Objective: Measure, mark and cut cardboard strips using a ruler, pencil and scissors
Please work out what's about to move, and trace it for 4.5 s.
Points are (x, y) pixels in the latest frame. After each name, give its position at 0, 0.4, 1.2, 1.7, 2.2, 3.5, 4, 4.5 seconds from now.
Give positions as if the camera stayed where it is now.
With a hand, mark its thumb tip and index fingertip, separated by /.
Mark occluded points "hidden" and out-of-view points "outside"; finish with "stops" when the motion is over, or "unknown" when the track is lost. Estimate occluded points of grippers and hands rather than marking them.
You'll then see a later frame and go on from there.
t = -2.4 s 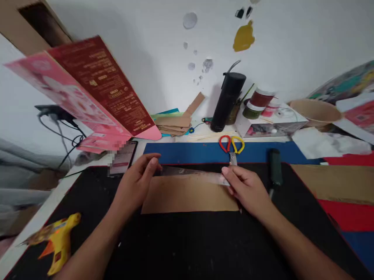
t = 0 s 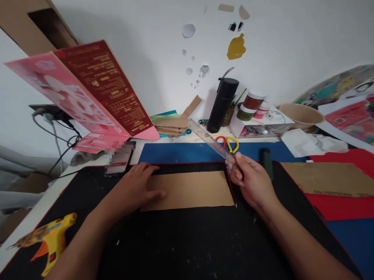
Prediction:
clear plastic ruler: (212, 142) (200, 154) (192, 172) (191, 166) (194, 167) (177, 154) stops
brown cardboard strip: (187, 191) (187, 189) (195, 171) (191, 175) (195, 177) (187, 166) stops
left hand: (165, 190)/(161, 169) (164, 193)/(160, 176) (173, 174)/(171, 158) (167, 164)/(171, 165) (169, 167)/(173, 167) (158, 157)/(155, 160) stops
right hand: (234, 151)/(230, 163) (231, 153)/(226, 165) (220, 164)/(223, 179) (220, 162)/(216, 164) (222, 160)/(219, 159) (221, 165)/(214, 158) (215, 171)/(210, 156) (215, 173)/(210, 156)

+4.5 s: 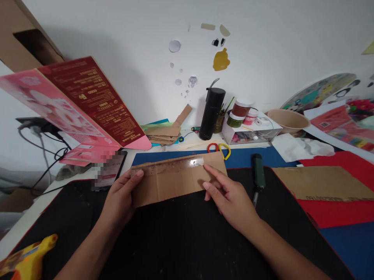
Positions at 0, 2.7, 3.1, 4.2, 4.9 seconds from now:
clear plastic ruler: (168, 166) (169, 171) (171, 174) (177, 181) (177, 182)
brown cardboard strip: (178, 178) (180, 185) (180, 185) (183, 196) (182, 196)
right hand: (205, 183)/(201, 165) (212, 175)/(215, 160) (214, 172)/(216, 157) (206, 183)/(203, 176) (206, 184)/(204, 177)

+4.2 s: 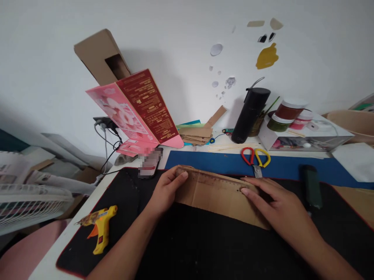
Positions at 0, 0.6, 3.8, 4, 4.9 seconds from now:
brown cardboard strip: (219, 196) (218, 197) (211, 190) (214, 190) (214, 197)
right hand: (243, 188)/(239, 181) (243, 189)/(239, 181) (250, 184)/(244, 179) (251, 183)/(245, 180) (245, 185)/(245, 180)

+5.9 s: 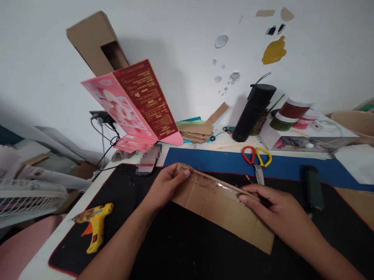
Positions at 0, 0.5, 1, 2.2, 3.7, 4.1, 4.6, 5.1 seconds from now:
clear plastic ruler: (215, 185) (213, 185) (212, 185) (211, 186) (190, 154) (201, 166) (211, 178) (209, 176)
brown cardboard strip: (219, 204) (219, 207) (219, 207) (218, 206) (200, 166) (210, 179) (218, 193) (217, 192)
red pencil: (250, 181) (250, 181) (250, 181) (250, 181) (273, 187) (347, 180) (241, 174) (237, 175)
left hand: (192, 171)/(192, 174) (189, 167)/(193, 174) (189, 166)/(191, 175) (189, 167)/(193, 171) (170, 155)/(168, 157) (177, 159)/(181, 162) (189, 167)/(192, 172) (189, 167)/(194, 170)
right hand: (239, 195)/(237, 195) (238, 196)/(240, 200) (238, 197)/(240, 201) (236, 196)/(241, 202) (269, 185)/(275, 199) (309, 161)/(301, 163) (232, 156)/(219, 169) (229, 158)/(220, 173)

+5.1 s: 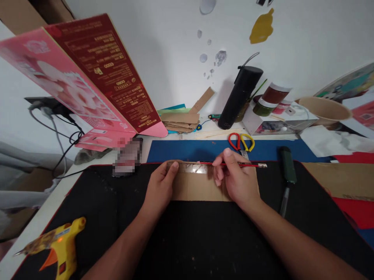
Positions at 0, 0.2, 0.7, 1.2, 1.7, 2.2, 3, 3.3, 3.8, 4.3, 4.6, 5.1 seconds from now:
red pencil: (231, 164) (233, 165) (233, 166) (233, 166) (232, 166) (231, 166) (231, 165) (226, 167) (221, 168) stops
right hand: (225, 148)/(215, 165) (225, 149)/(214, 166) (223, 151)/(213, 168) (222, 150)/(212, 168) (221, 150)/(212, 167) (219, 151)/(209, 168) (219, 149)/(209, 166) (213, 154)/(205, 170) (208, 156)/(202, 170) stops

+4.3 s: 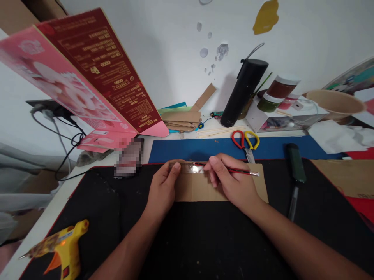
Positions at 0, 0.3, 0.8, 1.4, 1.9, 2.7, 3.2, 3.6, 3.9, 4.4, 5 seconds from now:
red pencil: (224, 168) (224, 168) (224, 168) (224, 168) (224, 168) (223, 168) (223, 169) (241, 170) (232, 178) (240, 175) (281, 154)
right hand: (210, 156)/(206, 172) (210, 156)/(205, 171) (210, 156)/(206, 171) (210, 156)/(205, 172) (210, 157)/(206, 172) (210, 157)/(205, 172) (210, 157)/(206, 172) (226, 154)/(218, 171) (217, 165)/(210, 180) (228, 159)/(218, 176) (269, 136)/(251, 148)

